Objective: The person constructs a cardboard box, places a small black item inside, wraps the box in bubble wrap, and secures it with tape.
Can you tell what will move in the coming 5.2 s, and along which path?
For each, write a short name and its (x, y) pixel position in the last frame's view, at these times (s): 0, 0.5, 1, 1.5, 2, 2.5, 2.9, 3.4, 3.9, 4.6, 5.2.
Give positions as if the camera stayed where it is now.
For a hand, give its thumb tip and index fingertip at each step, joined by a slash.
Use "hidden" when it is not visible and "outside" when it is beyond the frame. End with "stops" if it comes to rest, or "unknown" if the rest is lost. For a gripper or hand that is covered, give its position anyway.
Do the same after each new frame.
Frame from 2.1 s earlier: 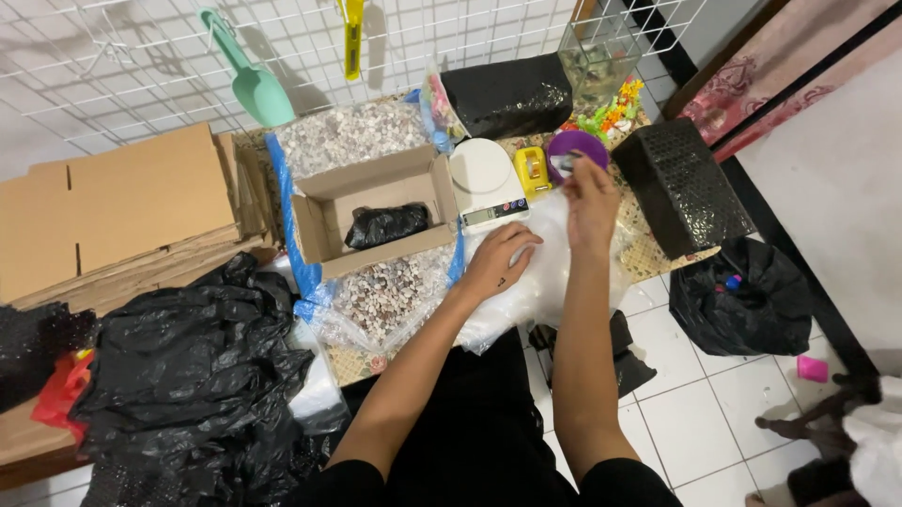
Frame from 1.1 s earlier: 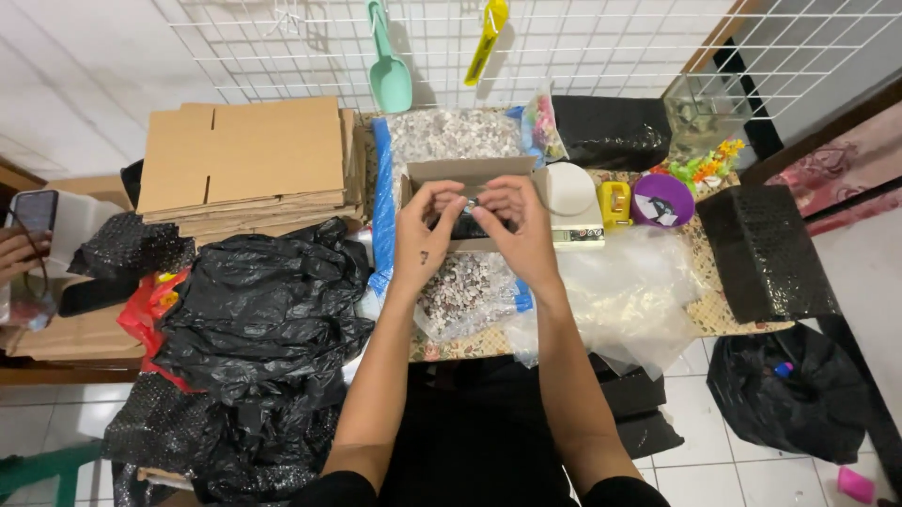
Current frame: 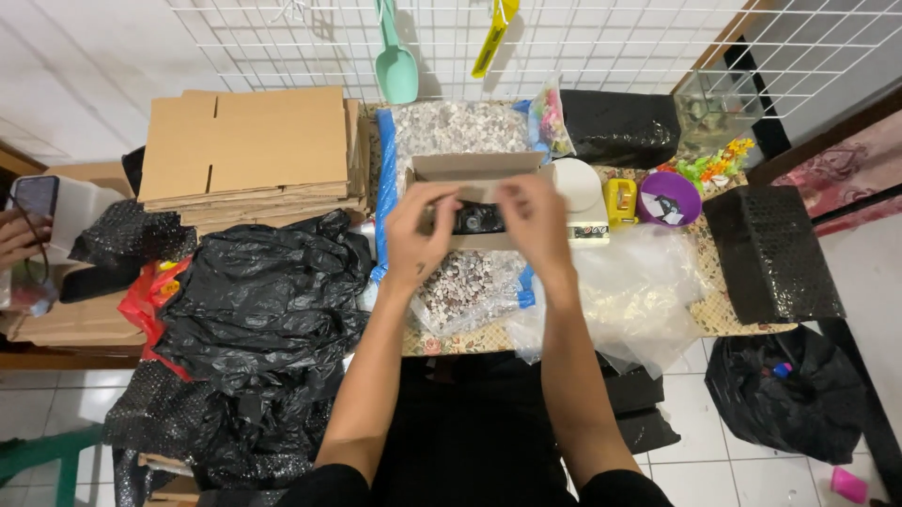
left hand: (453, 198)/(465, 192) (417, 197)/(418, 188) (411, 222)/(435, 189) (407, 183)/(439, 191) (431, 205)/(405, 168) (426, 191)/(430, 192) (416, 194)/(434, 190) (425, 191)/(434, 187) (486, 176)/(482, 175) (487, 179)/(488, 174) (631, 232)/(652, 216)
right hand: (497, 194)/(496, 187) (532, 197)/(524, 188) (545, 240)/(520, 185) (506, 210)/(527, 169) (507, 190)/(551, 145) (512, 187)/(521, 179) (497, 181)/(515, 164) (495, 181)/(513, 165) (502, 176)/(510, 165) (539, 208)/(565, 185) (629, 221)/(634, 216)

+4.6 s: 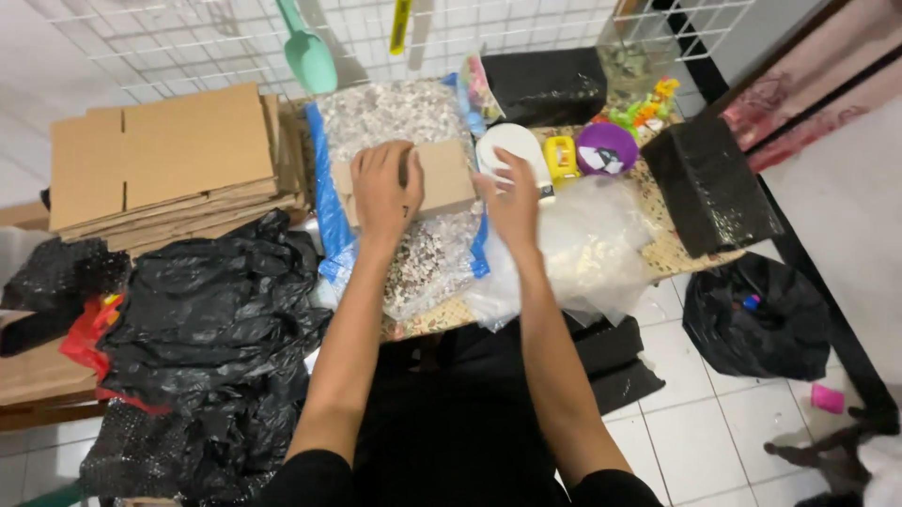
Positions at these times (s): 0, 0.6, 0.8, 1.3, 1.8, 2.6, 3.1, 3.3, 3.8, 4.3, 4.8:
strip of clear tape: hidden hidden hidden hidden hidden hidden hidden hidden (573, 177) (575, 175) (492, 178)
left hand: (413, 152)/(414, 148) (567, 184)/(583, 165) (565, 161)/(576, 144) (571, 161)/(583, 155) (569, 164)/(575, 141) (568, 160)/(573, 145) (570, 155)/(576, 149) (570, 155)/(575, 148) (566, 154)/(572, 143) (572, 176)/(579, 157) (486, 183)/(464, 137)
right hand: (474, 175)/(496, 148) (571, 177)/(576, 171) (569, 170)/(571, 172) (577, 168)/(577, 170) (573, 179)/(591, 177) (574, 181)/(590, 179) (577, 181)/(590, 176) (574, 184)/(587, 178) (568, 187)/(579, 180) (589, 180)/(600, 176) (501, 171)/(512, 147)

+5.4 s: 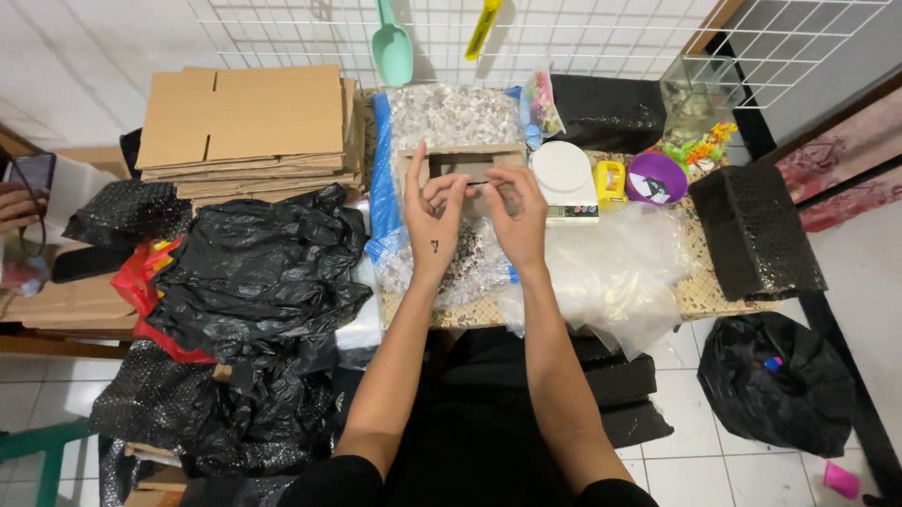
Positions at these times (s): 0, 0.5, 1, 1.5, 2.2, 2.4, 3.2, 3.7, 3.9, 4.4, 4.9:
strip of clear tape: (476, 184) (474, 185) (480, 176) (491, 161) (485, 165) (483, 166) (493, 169) hidden hidden hidden hidden
left hand: (463, 182)/(420, 143) (470, 199)/(460, 161) (462, 169)/(466, 167) (467, 158)/(462, 158) (463, 155)/(460, 157) (463, 154)/(459, 157) (461, 156)/(460, 157) (437, 164)/(441, 161) (406, 178)/(412, 172) (314, 285)/(319, 274) outside/(112, 497)
right hand: (485, 183)/(486, 171) (478, 181)/(479, 183) (493, 175)/(493, 179) (490, 158)/(493, 161) (487, 172)/(496, 178) (480, 180)/(491, 181) (496, 177)/(500, 159) (480, 202)/(481, 203) (439, 220)/(437, 221) (336, 289)/(335, 290) (179, 449)/(174, 445)

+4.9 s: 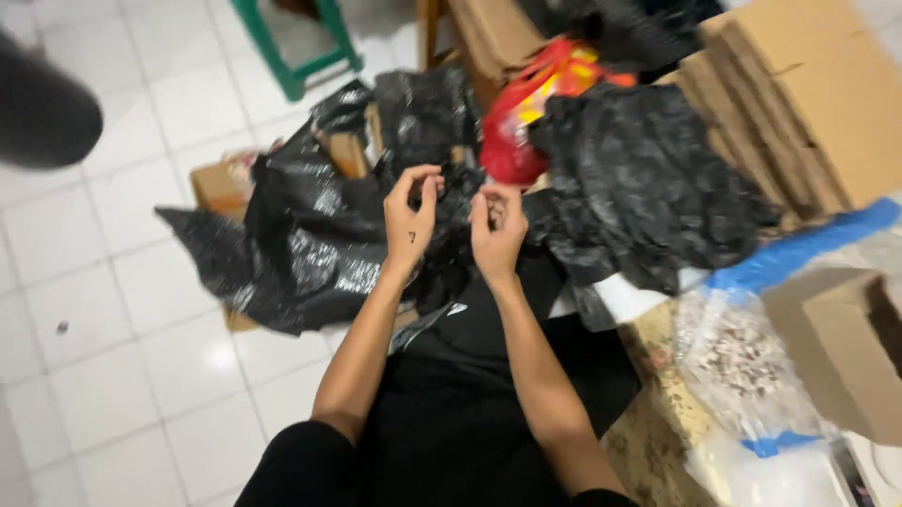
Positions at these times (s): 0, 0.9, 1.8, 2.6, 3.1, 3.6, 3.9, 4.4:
large black bubble wrap sheet: (434, 162) (434, 162) (434, 162) (434, 162) (416, 155) (415, 136) (424, 135) (393, 141)
left hand: (428, 176)/(440, 170) (364, 226)/(350, 216) (342, 229)/(328, 216) (389, 236)/(380, 204) (365, 230)/(366, 221) (382, 229)/(371, 219) (392, 195)/(372, 171) (332, 126)/(321, 110)
right hand: (482, 197)/(484, 192) (363, 213)/(359, 205) (402, 242)/(394, 238) (397, 214)/(388, 213) (384, 192)/(420, 181) (447, 126)/(460, 109) (459, 99)/(464, 81) (489, 98)/(507, 75)

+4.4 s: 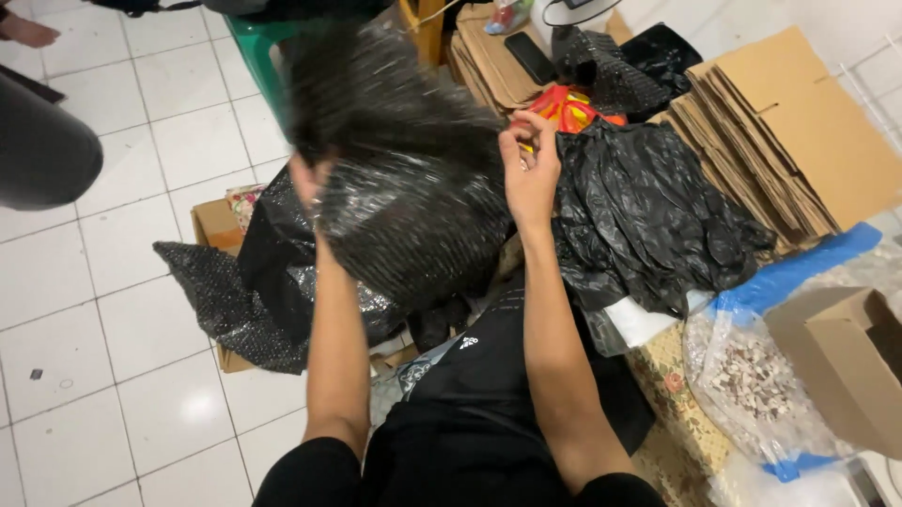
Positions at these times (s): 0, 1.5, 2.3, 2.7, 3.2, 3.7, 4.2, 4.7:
large black bubble wrap sheet: (402, 176) (446, 212) stops
black bubble wrap sheet: hidden (350, 247) (329, 218) (322, 201) (406, 159) (501, 124) (702, 175) (759, 373)
small black bubble wrap scrap: hidden hidden hidden hidden (396, 74) (503, 36) (721, 194) (864, 279)
left hand: (342, 163)/(332, 149) (350, 269)/(348, 266) (331, 256)/(321, 248) (316, 244)/(305, 228) (371, 162)/(352, 145) (469, 112)/(462, 85) (701, 212)/(696, 192) (833, 279)/(872, 192)
right hand: (501, 134)/(517, 114) (359, 263)/(366, 236) (334, 235)/(335, 228) (349, 201)/(351, 189) (432, 152)/(444, 129) (564, 146)/(604, 103) (709, 220)/(733, 206) outside/(899, 278)

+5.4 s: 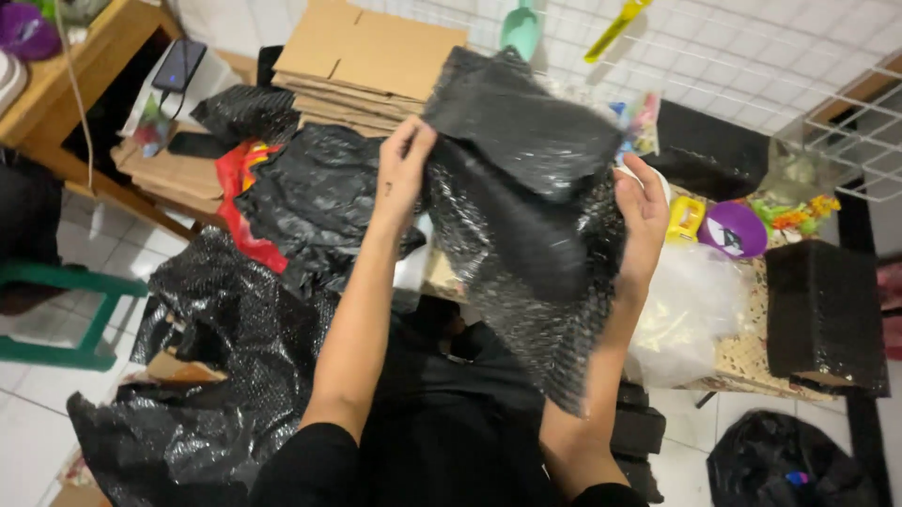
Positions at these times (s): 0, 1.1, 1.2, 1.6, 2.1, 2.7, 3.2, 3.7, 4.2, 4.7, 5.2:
small brown cardboard box: (507, 181) (507, 181) (507, 181) (507, 181) (507, 181) (507, 181) (507, 181) (507, 181) (542, 140) (455, 46) (504, 81)
black bubble wrap sheet: (528, 253) (391, 237) (386, 223) (374, 212) (424, 202) (459, 168) (506, 166) (591, 192) (628, 193) (541, 178) (531, 190)
small black bubble wrap scrap: (521, 134) (318, 198) (235, 219) (255, 306) hidden hidden hidden hidden hidden hidden hidden
left hand: (429, 123)/(438, 135) (272, 200)/(255, 190) (170, 242)/(161, 218) (220, 300)/(182, 271) (417, 172)/(394, 106) (440, 140)/(413, 92) (478, 168)/(457, 114) (498, 189)/(506, 138) (507, 191)/(513, 148) (439, 127)/(410, 76) (467, 158)/(448, 103)
right hand: (625, 184)/(631, 160) (426, 163)/(421, 156) (445, 140)/(441, 135) (472, 133)/(463, 129) (510, 153)/(519, 124) (554, 154)/(551, 147) (584, 173)/(635, 155) (683, 189)/(721, 184) (701, 183)/(704, 164) (614, 138)/(614, 122) (589, 131)/(606, 96)

